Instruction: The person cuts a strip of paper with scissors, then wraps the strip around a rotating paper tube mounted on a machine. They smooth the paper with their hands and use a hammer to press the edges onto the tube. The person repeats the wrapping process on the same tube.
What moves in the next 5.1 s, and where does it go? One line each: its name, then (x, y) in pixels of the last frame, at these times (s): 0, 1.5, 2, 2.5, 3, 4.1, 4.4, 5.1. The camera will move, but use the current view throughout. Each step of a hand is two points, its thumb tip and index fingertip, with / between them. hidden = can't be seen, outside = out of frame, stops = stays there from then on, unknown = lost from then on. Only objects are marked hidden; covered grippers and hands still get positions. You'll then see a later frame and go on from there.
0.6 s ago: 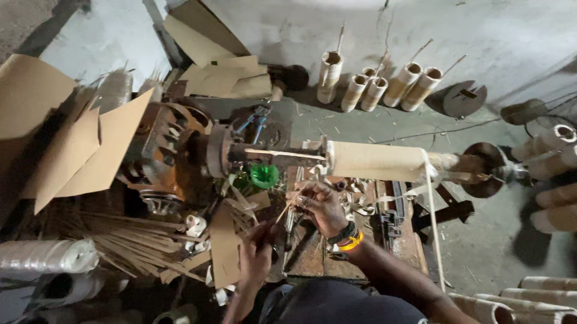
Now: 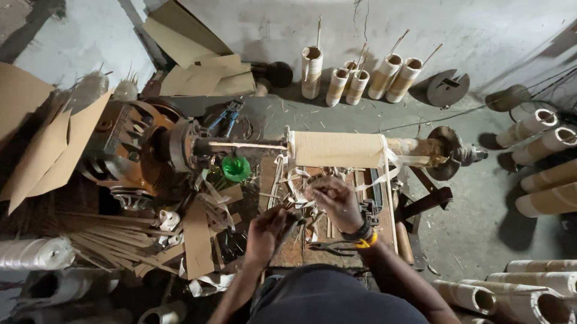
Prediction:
thin brown paper strip: (299, 202) (234, 225) (213, 236) (202, 234) (210, 221) (300, 199) (317, 197) (333, 190)
left hand: (282, 213)/(288, 207) (213, 251)/(216, 246) (195, 264)/(196, 259) (185, 259)/(188, 255) (191, 244)/(196, 241) (283, 214)/(288, 207) (298, 210)/(303, 204) (317, 202)/(322, 198)
right hand: (312, 195)/(313, 187) (260, 198)/(260, 196) (227, 187)/(223, 169) (229, 178)/(232, 170) (234, 183)/(235, 180) (314, 191)/(322, 169) (335, 190)/(344, 172) (358, 181)/(365, 170)

